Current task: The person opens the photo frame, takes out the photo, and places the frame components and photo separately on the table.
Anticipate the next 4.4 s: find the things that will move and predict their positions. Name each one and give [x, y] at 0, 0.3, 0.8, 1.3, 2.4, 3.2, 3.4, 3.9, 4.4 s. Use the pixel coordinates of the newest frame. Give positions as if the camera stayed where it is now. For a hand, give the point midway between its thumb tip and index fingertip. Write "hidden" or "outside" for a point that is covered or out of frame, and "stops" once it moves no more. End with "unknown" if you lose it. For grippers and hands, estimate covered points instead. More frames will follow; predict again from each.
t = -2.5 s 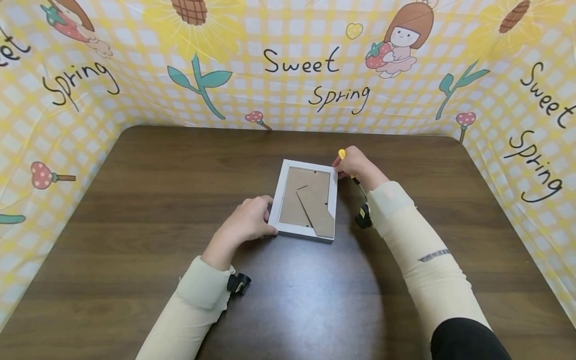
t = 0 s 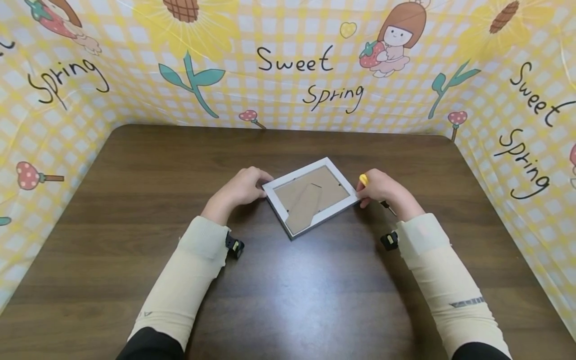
yellow-handled screwdriver: [378, 197] [381, 200] [385, 180] [365, 176] [376, 189] [380, 174] [369, 167] [337, 167] [323, 180]
left hand: [261, 188] [263, 184] [256, 183] [266, 199] [269, 188] [269, 193] [271, 196] stops
right hand: [348, 196] [349, 199] [351, 177] [333, 173] [343, 182] [350, 155] [345, 142] [352, 147] [334, 163]

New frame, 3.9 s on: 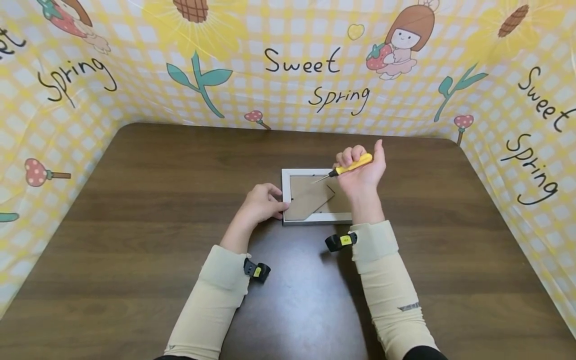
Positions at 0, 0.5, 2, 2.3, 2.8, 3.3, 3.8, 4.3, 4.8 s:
yellow-handled screwdriver: [343, 169] [328, 182] [316, 185] [312, 183] [300, 180] [300, 164] [313, 176] [338, 159] [377, 157]
right hand: [358, 149] [340, 165] [331, 167] [323, 162] [306, 158] [295, 159] [324, 153] [339, 131] [350, 134]

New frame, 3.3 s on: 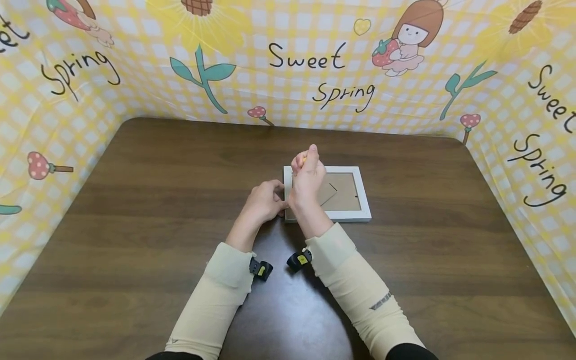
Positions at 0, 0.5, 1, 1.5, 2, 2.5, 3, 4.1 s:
yellow-handled screwdriver: [303, 162] [316, 174] [342, 157] [381, 156] [379, 171] [377, 178] [378, 182] [384, 193]
left hand: [278, 195] [278, 195] [277, 199] [271, 203] [278, 209] [278, 209] [277, 204] [275, 185]
right hand: [299, 156] [328, 151] [343, 129] [354, 132] [348, 163] [345, 169] [347, 172] [356, 185]

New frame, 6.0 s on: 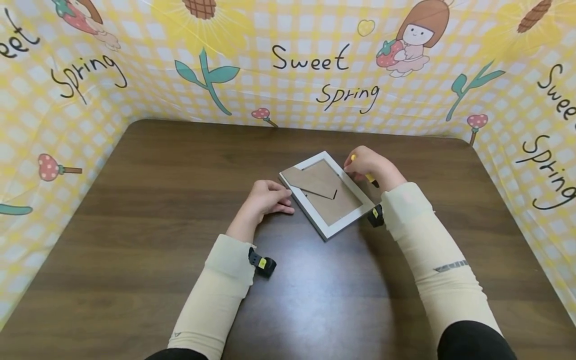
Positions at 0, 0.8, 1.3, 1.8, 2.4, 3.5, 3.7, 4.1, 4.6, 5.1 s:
yellow-handled screwdriver: [368, 176] [368, 181] [374, 185] [376, 193] [379, 173] [335, 175] [335, 177] [335, 177] [333, 179] [329, 174]
left hand: [280, 192] [282, 186] [286, 180] [286, 175] [287, 180] [287, 193] stops
right hand: [335, 170] [336, 174] [341, 178] [342, 184] [351, 146] [353, 159] [353, 162] [354, 165] [349, 166] [345, 157]

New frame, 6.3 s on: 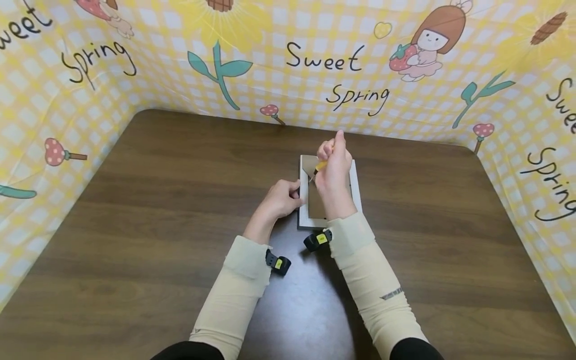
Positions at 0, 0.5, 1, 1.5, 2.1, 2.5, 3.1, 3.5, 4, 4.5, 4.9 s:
white photo frame with cardboard back: [329, 191] [331, 193] [331, 192] [331, 192] [332, 192] [332, 192] [333, 194] [334, 195] [332, 195] [338, 198] [340, 197]
yellow-handled screwdriver: [321, 166] [339, 167] [370, 151] [381, 157] [371, 166] [372, 167] [379, 173] [387, 179] [396, 188] [404, 196] [407, 194]
left hand: [294, 190] [293, 189] [290, 190] [295, 211] [296, 215] [297, 215] [296, 214] [294, 208] [287, 198] [292, 196] [292, 192]
right hand: [326, 143] [359, 146] [380, 125] [351, 140] [344, 160] [345, 162] [353, 168] [359, 173] [364, 182] [373, 191] [375, 189]

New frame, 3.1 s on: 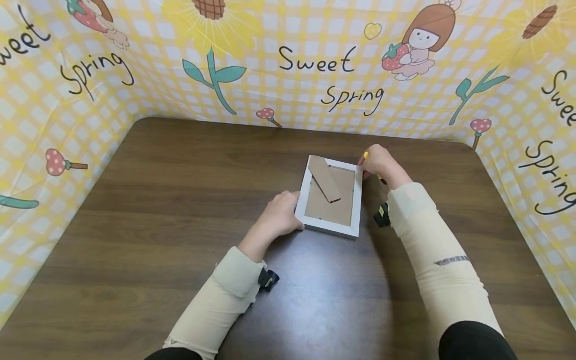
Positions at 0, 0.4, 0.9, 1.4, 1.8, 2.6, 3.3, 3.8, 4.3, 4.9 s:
yellow-handled screwdriver: [376, 172] [384, 178] [393, 187] [402, 195] [405, 193] [383, 172] [381, 177] [386, 182] [393, 193] [401, 181]
left hand: [294, 215] [292, 210] [284, 200] [289, 198] [290, 194] [285, 197] [282, 190] [282, 184] [286, 178] [284, 183]
right hand: [350, 169] [356, 173] [362, 182] [370, 190] [372, 189] [354, 170] [355, 175] [360, 180] [363, 188] [366, 166]

